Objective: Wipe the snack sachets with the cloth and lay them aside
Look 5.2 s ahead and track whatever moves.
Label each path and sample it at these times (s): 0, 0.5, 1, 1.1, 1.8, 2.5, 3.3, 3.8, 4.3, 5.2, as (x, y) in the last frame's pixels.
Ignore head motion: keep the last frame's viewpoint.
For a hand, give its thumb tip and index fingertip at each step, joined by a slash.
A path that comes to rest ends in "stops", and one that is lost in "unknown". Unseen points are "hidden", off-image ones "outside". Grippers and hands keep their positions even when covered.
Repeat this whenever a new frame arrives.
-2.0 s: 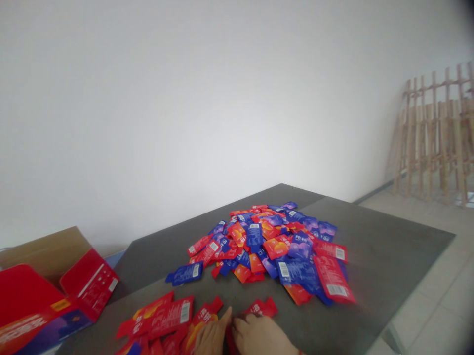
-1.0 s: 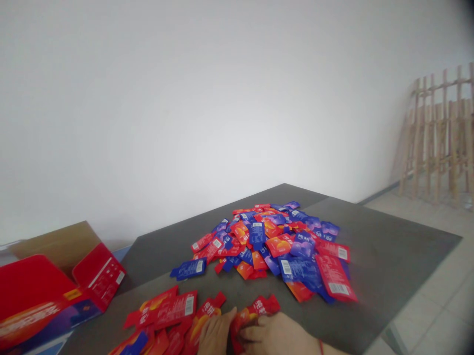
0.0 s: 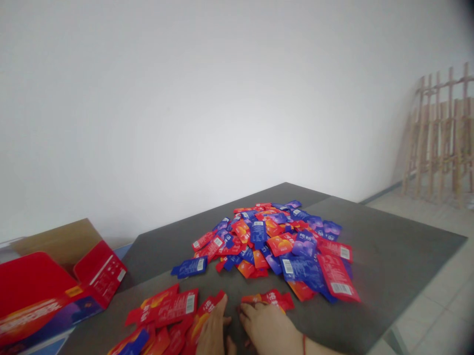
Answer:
red snack sachet: (265, 302) (263, 301) (259, 304) (258, 313) (259, 310) (255, 314) (257, 310) (249, 330) (258, 301) (256, 329)
brown cloth: hidden hidden hidden (295, 337) (289, 338) (289, 343) (296, 321) (284, 301) (272, 335) (300, 336)
left hand: (219, 338)/(223, 299) (238, 347)/(244, 302) (241, 338)/(245, 301) (239, 340)/(245, 301) (245, 332)/(245, 301) (240, 336)/(244, 300) (246, 330)/(249, 310) (243, 336)/(249, 313) (242, 340)/(251, 315) (245, 308)/(242, 327)
right hand: (243, 335)/(237, 319) (272, 334)/(257, 321) unknown

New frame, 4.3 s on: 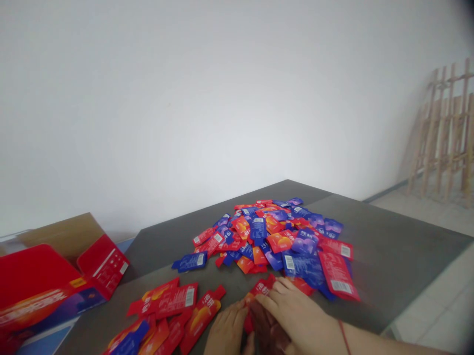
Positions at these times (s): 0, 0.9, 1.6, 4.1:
red snack sachet: (257, 297) (255, 324) (247, 307) hidden
brown cloth: (270, 330) (298, 332) (291, 324) (282, 295)
left hand: (240, 334)/(250, 311) (244, 303)/(240, 322) (233, 306)/(234, 315) unknown
right hand: (273, 345)/(262, 309) (284, 311)/(281, 302) (279, 289)/(275, 291) (254, 288)/(250, 289)

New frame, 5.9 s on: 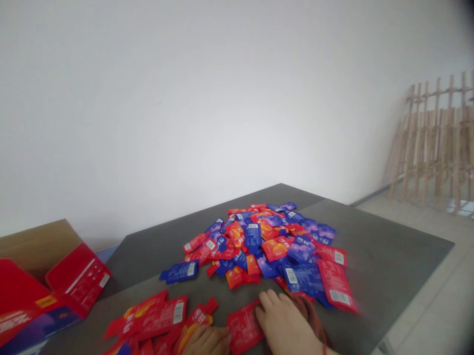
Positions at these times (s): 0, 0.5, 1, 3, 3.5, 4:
brown cloth: (305, 316) (282, 318) (284, 321) (294, 314) (309, 311) (308, 311)
right hand: (263, 317)/(259, 317) (236, 328)/(237, 327) (237, 328)/(235, 324) (251, 320)/(248, 320) (268, 307)/(261, 306) (268, 306)/(260, 305)

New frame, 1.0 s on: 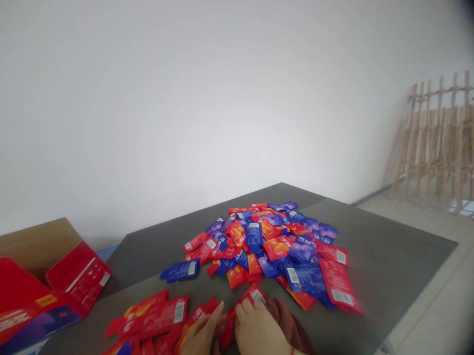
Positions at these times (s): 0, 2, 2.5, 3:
brown cloth: (285, 321) (295, 315) (311, 311) (309, 312)
right hand: (238, 329)/(235, 324) (251, 321)/(248, 320) (268, 307)/(262, 306) (268, 307)/(261, 305)

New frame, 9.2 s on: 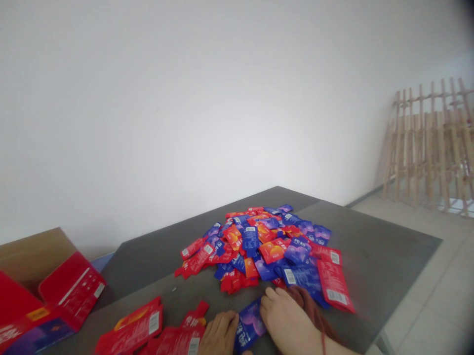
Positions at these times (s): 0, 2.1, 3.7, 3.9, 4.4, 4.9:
brown cloth: hidden (295, 305) (300, 305) (292, 305) (298, 312) (309, 312)

